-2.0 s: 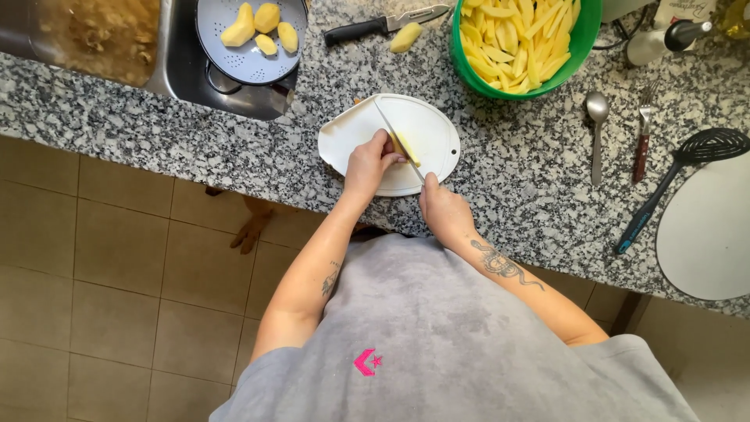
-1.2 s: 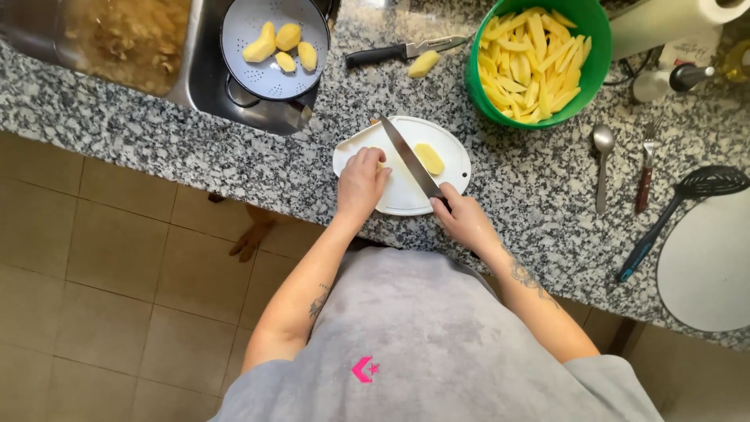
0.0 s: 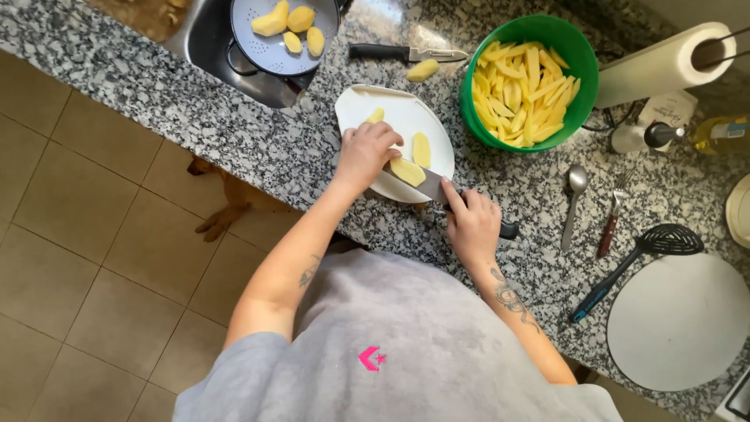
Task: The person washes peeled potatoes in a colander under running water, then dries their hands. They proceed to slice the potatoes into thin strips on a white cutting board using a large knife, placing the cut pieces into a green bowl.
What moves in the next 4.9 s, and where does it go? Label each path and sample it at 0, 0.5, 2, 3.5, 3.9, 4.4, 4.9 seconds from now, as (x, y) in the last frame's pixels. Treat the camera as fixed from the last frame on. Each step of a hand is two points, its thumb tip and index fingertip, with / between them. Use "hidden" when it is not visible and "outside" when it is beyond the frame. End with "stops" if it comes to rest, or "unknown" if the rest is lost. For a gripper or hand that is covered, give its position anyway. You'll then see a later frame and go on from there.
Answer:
large black-handled chef's knife: (436, 188) (431, 182) (480, 192) (432, 177) (430, 181) (431, 181) (423, 183)
flat potato slice: (407, 171) (401, 170) (424, 154) (413, 155) (412, 152) stops
left hand: (402, 160)/(402, 148) (393, 181)/(398, 157) (416, 162)/(415, 160) (411, 155)/(410, 153) (410, 156)/(405, 154) stops
right hand: (450, 208)/(447, 181) (438, 201)/(438, 174) (481, 223)/(490, 206) (438, 200)/(443, 202) (439, 208)/(442, 208) (438, 204)/(440, 206) (428, 205)/(433, 208)

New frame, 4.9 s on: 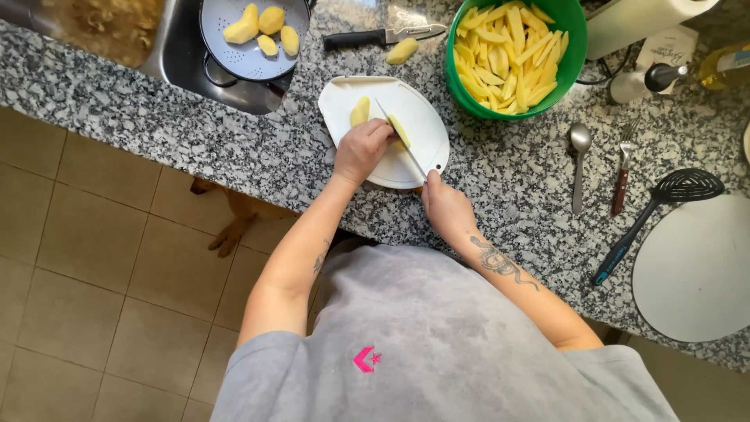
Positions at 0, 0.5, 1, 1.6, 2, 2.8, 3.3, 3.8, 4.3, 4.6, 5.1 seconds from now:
large black-handled chef's knife: (416, 164) (420, 152) (412, 161) (466, 158) (503, 128) (505, 186) (437, 166) (419, 160) (415, 157) (400, 130) (394, 135)
peeled potato chunk: (360, 111) (360, 111) (360, 111) (360, 111) (360, 111) (360, 111) (395, 133) (395, 136) stops
left hand: (395, 136)/(390, 134) (394, 141)/(391, 138) (392, 138)/(391, 137) (392, 141)/(415, 115) (393, 134)/(392, 126) (361, 87)/(366, 81) (394, 145)/(391, 129) (394, 136)/(391, 125) (393, 137)/(388, 129) (393, 138)/(388, 134) (387, 141)/(385, 134)
right hand: (425, 186)/(430, 187) (429, 179)/(433, 183) (423, 182)/(426, 186) (471, 186)/(485, 184) (509, 138)/(503, 148) (501, 202)/(503, 206) (446, 194)/(454, 198) (428, 179)/(433, 179) (424, 174)/(430, 177) (411, 160)/(420, 162) (405, 161)/(413, 165)

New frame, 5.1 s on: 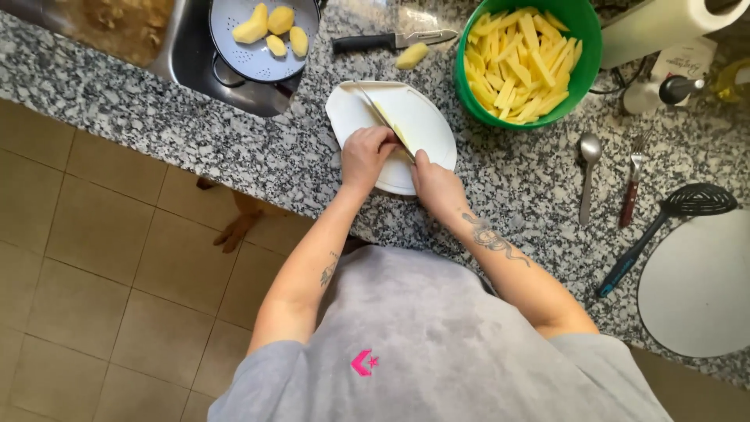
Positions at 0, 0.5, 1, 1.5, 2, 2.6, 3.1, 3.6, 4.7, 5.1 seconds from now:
large black-handled chef's knife: (402, 141) (506, 124) (590, 222) (576, 199) (452, 165) (440, 173) (426, 170) (410, 155) (395, 140) (455, 122)
small oval peeled potato: (411, 56) (411, 56) (415, 56) (418, 55) (380, 139) (385, 134) (393, 142) (394, 142) (391, 137) (401, 136)
left hand: (395, 145)/(393, 140) (399, 148)/(395, 140) (489, 54)/(496, 21) (413, 67)/(409, 49) (376, 123)/(387, 118) (387, 143)/(382, 133) (391, 143)/(394, 134) (395, 144)/(391, 132) (385, 141)/(385, 133) (392, 146)/(405, 119)
right hand: (413, 167)/(421, 171) (507, 134)/(501, 133) (584, 232)/(575, 236) (571, 212)/(565, 211) (468, 194)/(474, 202) (449, 199)/(457, 205) (435, 192)/(444, 200) (418, 176)/(426, 178) (406, 167)/(414, 169) (456, 151)/(466, 156)

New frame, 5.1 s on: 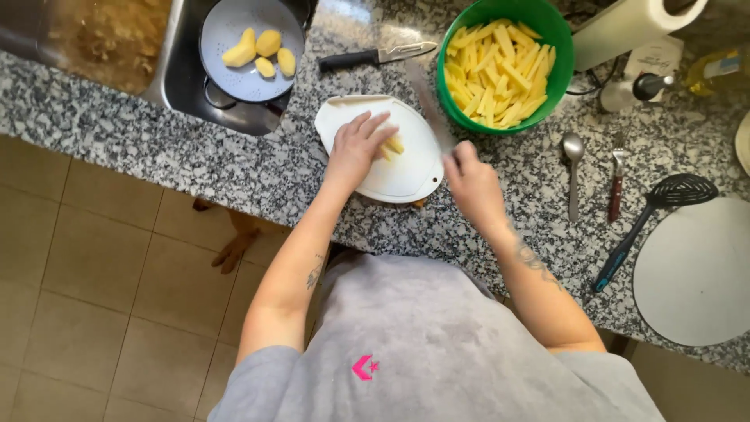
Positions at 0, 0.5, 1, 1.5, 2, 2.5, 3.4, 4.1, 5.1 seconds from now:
large black-handled chef's knife: (441, 129) (531, 227) (511, 212) (548, 177) (527, 150) (471, 163) (434, 186) (435, 181) (441, 188)
small oval peeled potato: (390, 145) (391, 147) (462, 57) hidden hidden hidden hidden hidden hidden
long curved peeled potato: (240, 50) (240, 50) (240, 50) (240, 50) (243, 39) (376, 111) (386, 150) (375, 160) (378, 145)
left hand: (383, 156)/(394, 129) (381, 144)/(378, 143) (460, 81)/(459, 56) (264, 36)/(258, 22) (242, 42)/(238, 36) (384, 127)/(361, 81) (381, 163)/(382, 140) (369, 177)/(379, 135) (386, 174)/(380, 156)
right hand: (443, 157)/(453, 161) (537, 235)/(523, 229) (510, 225)/(511, 231) (544, 188)/(549, 202) (521, 164)/(534, 175) (469, 182)/(477, 197) (444, 213)/(450, 218) (444, 211)/(452, 216) (454, 220)/(460, 223)

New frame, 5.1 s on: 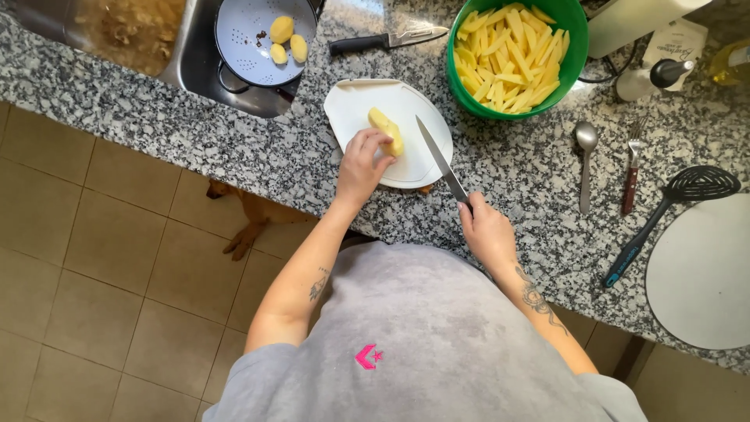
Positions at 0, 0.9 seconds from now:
large black-handled chef's knife: (448, 175) (422, 158)
long curved peeled potato: (387, 131) (400, 141)
right hand: (459, 207)/(466, 211) (430, 185)/(440, 189)

